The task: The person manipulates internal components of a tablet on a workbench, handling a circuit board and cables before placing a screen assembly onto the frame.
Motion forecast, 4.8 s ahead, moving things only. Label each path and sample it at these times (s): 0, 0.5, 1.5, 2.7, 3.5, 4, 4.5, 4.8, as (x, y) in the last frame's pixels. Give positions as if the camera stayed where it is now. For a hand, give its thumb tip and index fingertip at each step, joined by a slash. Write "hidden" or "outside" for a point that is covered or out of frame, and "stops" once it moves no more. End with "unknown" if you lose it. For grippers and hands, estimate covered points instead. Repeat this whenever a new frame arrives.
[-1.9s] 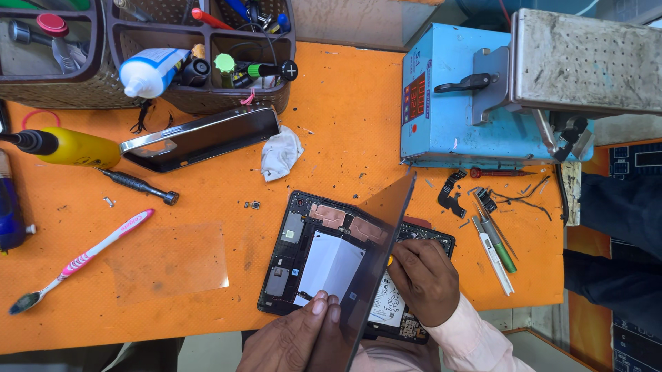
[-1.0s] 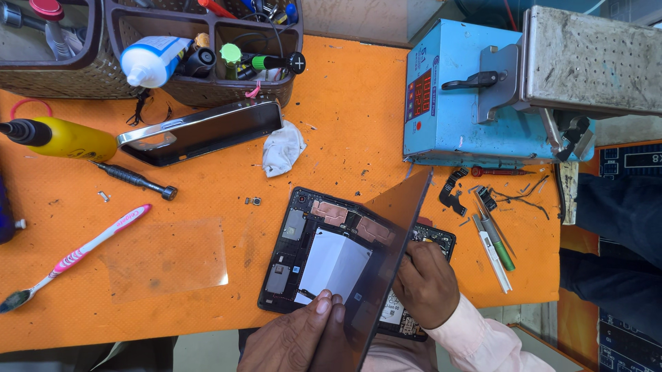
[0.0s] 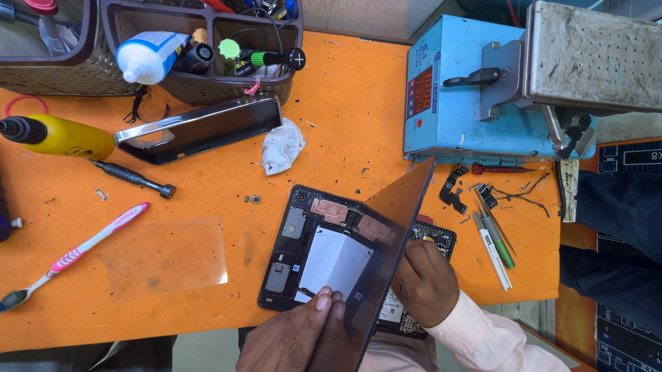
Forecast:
left hand: (328, 322)/(326, 294) (329, 320)/(325, 292) (339, 306)/(331, 292) stops

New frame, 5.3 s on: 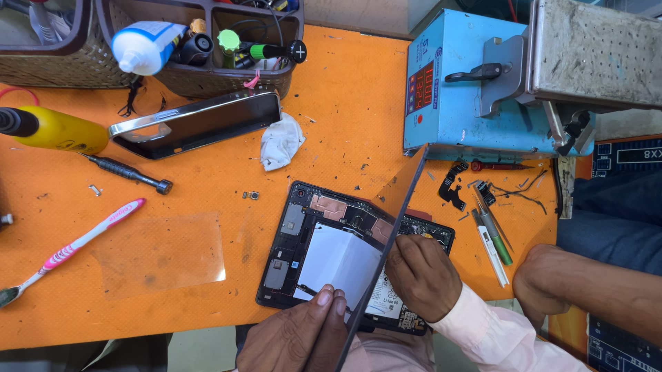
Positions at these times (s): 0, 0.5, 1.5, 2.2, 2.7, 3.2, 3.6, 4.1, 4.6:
black tablet screen assembly: (369, 258) (367, 257) (415, 295) (412, 315) (396, 301) (371, 270) (374, 278) (370, 271) (371, 273)
left hand: (337, 304)/(331, 288) (335, 303)/(330, 288) (341, 334)/(356, 304) (378, 344)/(403, 317) (374, 347)/(402, 321) (312, 280)/(329, 251) (298, 190)/(315, 187) (308, 186)/(315, 184) (305, 187)/(316, 185)
right hand: (390, 261)/(389, 239) (389, 260)/(383, 235) (477, 256)/(469, 242) (531, 321)/(476, 267) (481, 315)/(462, 266) (452, 291)/(434, 256) (448, 289)/(431, 255) (445, 279)/(431, 252) (445, 279)/(431, 253)

